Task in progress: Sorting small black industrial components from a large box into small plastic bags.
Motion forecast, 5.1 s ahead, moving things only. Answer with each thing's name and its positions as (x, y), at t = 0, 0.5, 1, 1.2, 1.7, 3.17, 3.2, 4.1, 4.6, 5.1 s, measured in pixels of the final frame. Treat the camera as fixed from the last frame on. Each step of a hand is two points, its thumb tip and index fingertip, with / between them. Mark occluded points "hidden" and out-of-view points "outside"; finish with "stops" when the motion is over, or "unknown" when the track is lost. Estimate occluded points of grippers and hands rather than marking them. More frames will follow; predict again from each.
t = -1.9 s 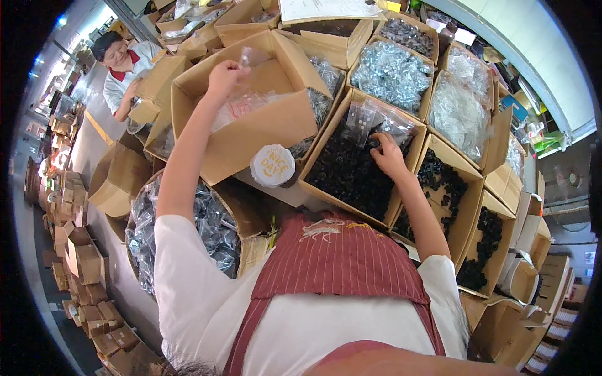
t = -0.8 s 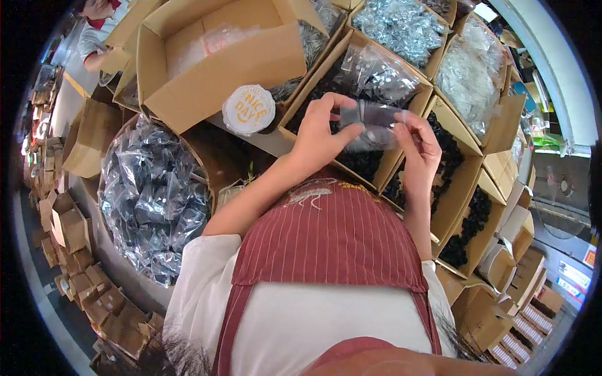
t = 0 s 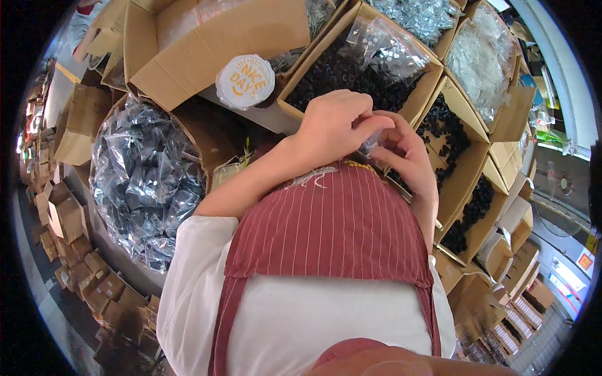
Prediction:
small clear zip bag: (372, 141) (370, 112) (364, 115) (357, 101) (357, 91) (326, 68) (326, 68) (330, 69) (335, 70) (356, 93)
handful of small black components: hidden hidden hidden hidden hidden (374, 108) (373, 108) (379, 117) (392, 116) (384, 79)
left hand: (377, 122)/(366, 119) (378, 126)/(364, 110) (362, 117)/(374, 98) (357, 106)/(363, 92) (366, 93)/(366, 81) (348, 67)/(348, 55) (348, 66)/(347, 55) (350, 70)/(348, 54) (353, 76)/(350, 59) (368, 106)/(368, 90)
right hand: (372, 151)/(372, 116) (409, 134)/(400, 109) (380, 146)/(359, 132) (387, 119)/(377, 106) (342, 133)/(354, 124) (392, 98)/(369, 96) (393, 97)/(367, 96) (387, 110)/(371, 95) (396, 101)/(376, 90) (404, 62)/(387, 64)

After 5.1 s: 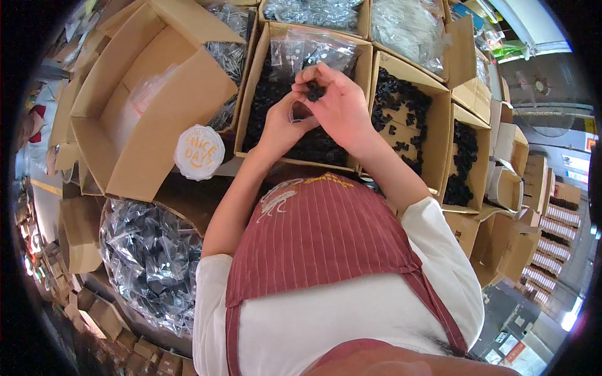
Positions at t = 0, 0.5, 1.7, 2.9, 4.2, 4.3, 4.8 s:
small clear zip bag: (300, 111) (288, 106) (298, 109) (310, 69) hidden hidden hidden
small clear zip bag: hidden hidden hidden hidden (133, 87) (128, 87) (139, 45)
left hand: (316, 118)/(310, 102) (311, 110)/(305, 96) (316, 117)/(313, 98) (155, 68)/(145, 73) (126, 74)/(126, 78) (119, 74)/(121, 76) (116, 38)/(131, 29)
right hand: (325, 65)/(311, 76) (314, 89)/(315, 81) (326, 104)/(313, 91) (322, 64)/(314, 49) (317, 79)/(307, 70) (319, 76)/(308, 66) (300, 76)/(291, 71)

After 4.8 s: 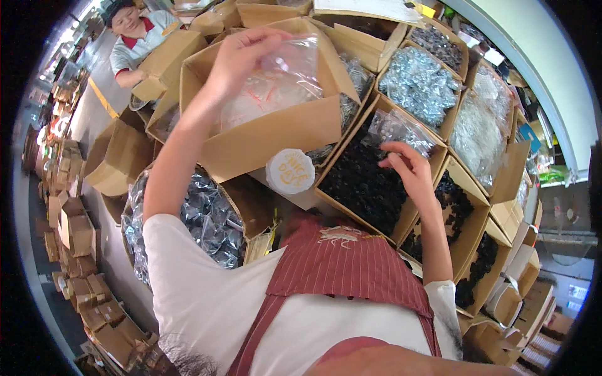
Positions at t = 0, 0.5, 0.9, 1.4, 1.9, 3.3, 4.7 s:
small clear zip bag: (292, 58) (400, 163) (387, 211) (389, 196) (365, 188) (376, 182) (358, 175)
left hand: (279, 38)/(289, 38) (387, 155)/(393, 147) (396, 183)/(377, 180) (400, 204)/(387, 190) (388, 212)/(403, 194) (386, 189)/(386, 179) (371, 175)/(371, 162)
right hand: (391, 156)/(385, 148) (407, 153)/(406, 154) (387, 214)/(381, 199) (420, 210)/(407, 195) (404, 233)/(387, 217) (390, 179)/(393, 175) (438, 176)/(407, 166)

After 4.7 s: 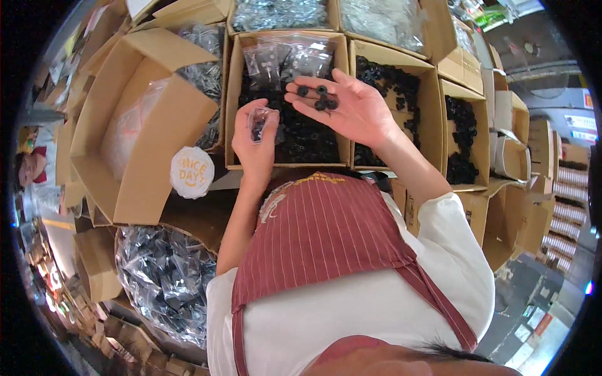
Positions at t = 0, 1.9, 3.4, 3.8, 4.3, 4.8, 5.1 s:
small clear zip bag: (261, 125) (280, 114) stops
handful of small black components: (321, 98) hidden (321, 95) (314, 92) (316, 87) (308, 94) (317, 93)
left hand: (273, 115)/(265, 103) (291, 111)/(283, 100) (292, 111)/(284, 100) (284, 109)/(274, 99) (288, 112)/(279, 101) stops
right hand: (341, 68)/(301, 81) (295, 34)/(291, 39) (320, 80)/(310, 86) (316, 76)/(301, 77) (322, 76)/(309, 76) (311, 80)/(293, 79) (316, 76)/(299, 78)

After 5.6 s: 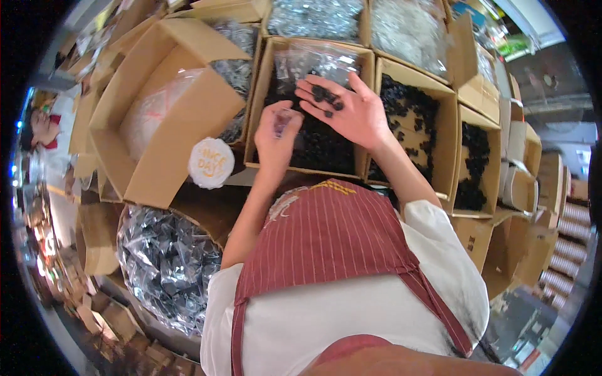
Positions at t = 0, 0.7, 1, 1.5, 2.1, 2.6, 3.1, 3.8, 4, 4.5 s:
small clear zip bag: (282, 123) (286, 122) (285, 122) (293, 124) (301, 130) (293, 133) (312, 93) (287, 71) (287, 71) hidden
handful of small black components: (326, 98) (324, 101) (326, 101) (330, 107) (301, 123) hidden hidden hidden hidden hidden
left hand: (297, 118)/(289, 105) (300, 119)/(292, 104) (300, 120)/(292, 106) (307, 126)/(300, 111) (321, 134)/(312, 116) (321, 137)/(313, 111) (312, 123)/(313, 112) (172, 78)/(180, 101) (169, 87)/(157, 102) (139, 83)/(141, 82)
right hand: (354, 71)/(310, 79) (335, 111)/(309, 87) (335, 109)/(310, 87) (334, 88)/(317, 92) (295, 99)/(299, 122) (323, 118)/(314, 118) (323, 66)/(325, 63) (304, 77)/(298, 74) (301, 83)/(296, 80) (342, 78)/(333, 67)

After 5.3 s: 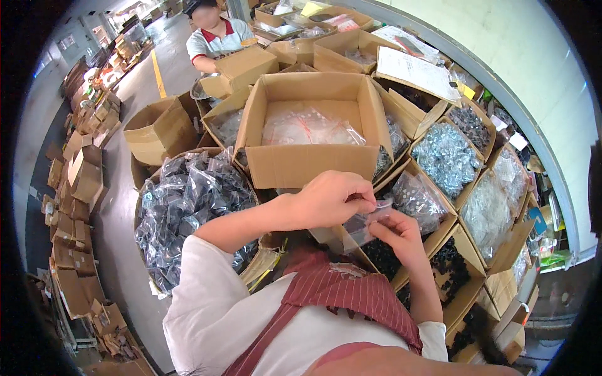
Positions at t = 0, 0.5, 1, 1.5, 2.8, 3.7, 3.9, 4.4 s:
left hand: (369, 208)/(368, 204) (373, 243)/(362, 229) (380, 253)/(396, 221) (384, 247)/(394, 235) (386, 227)/(387, 218) stops
right hand: (373, 228)/(370, 219) (397, 245)/(392, 226) (390, 278)/(380, 252) (396, 265)/(388, 252) (426, 236)/(405, 232) (412, 241)/(402, 226) (414, 237)/(402, 225) (419, 229)/(402, 223)

